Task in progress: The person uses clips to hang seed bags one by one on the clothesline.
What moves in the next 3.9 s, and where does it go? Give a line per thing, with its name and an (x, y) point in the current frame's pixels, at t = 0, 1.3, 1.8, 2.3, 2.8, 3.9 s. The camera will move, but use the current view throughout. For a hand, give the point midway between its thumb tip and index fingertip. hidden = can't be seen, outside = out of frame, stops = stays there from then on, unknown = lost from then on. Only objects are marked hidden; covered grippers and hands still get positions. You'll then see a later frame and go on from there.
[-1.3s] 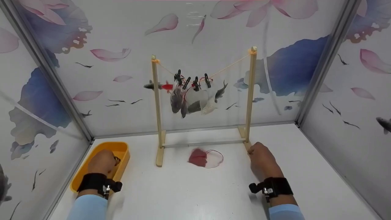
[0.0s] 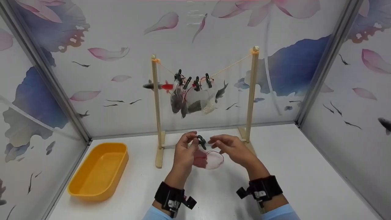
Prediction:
dark green clip: (202, 142) (210, 138) (209, 141) (213, 130) (195, 72) hidden
mesh bag of red seeds: (206, 159) (211, 159) (207, 163) (187, 147) (161, 98) hidden
left hand: (202, 138) (214, 170) (208, 170) (185, 146) (161, 98) unknown
right hand: (216, 142) (215, 148) (214, 148) (219, 137) (208, 78) unknown

